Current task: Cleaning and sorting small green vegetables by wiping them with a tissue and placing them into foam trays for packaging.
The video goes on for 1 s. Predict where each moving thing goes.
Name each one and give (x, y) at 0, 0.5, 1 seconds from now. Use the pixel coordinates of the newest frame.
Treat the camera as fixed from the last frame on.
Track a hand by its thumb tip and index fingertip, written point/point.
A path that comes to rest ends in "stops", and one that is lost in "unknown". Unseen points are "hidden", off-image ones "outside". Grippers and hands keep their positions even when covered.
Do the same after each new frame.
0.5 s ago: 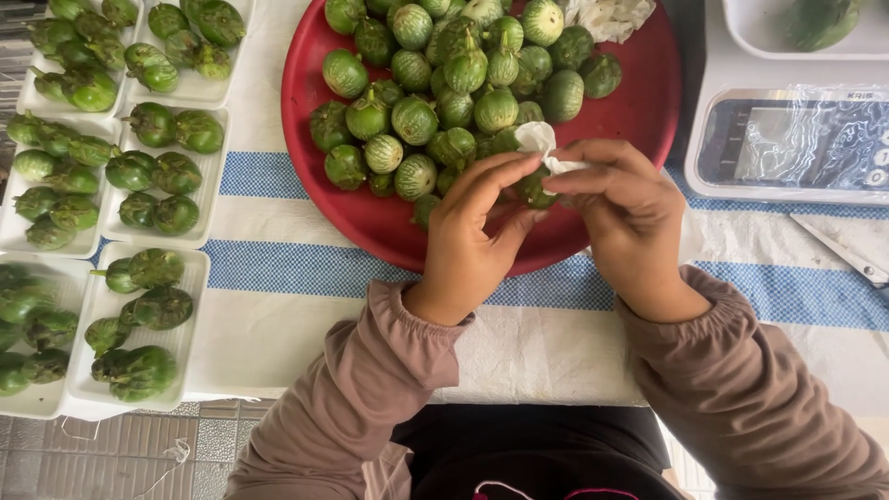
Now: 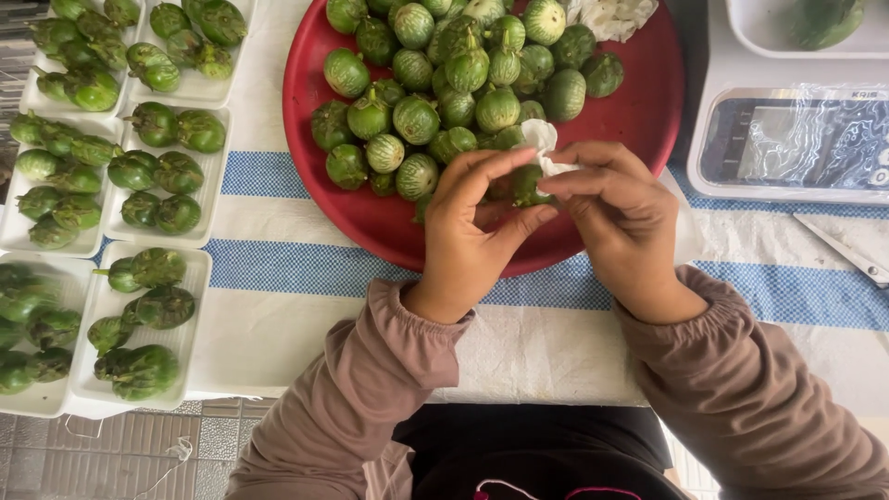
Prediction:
small round green eggplant: (532, 186) (557, 186) (551, 194)
left hand: (553, 205)/(530, 149) (564, 210)/(526, 147) (567, 223)/(543, 170)
right hand: (554, 179)/(543, 181) (578, 167)/(572, 165) (577, 173)/(576, 162)

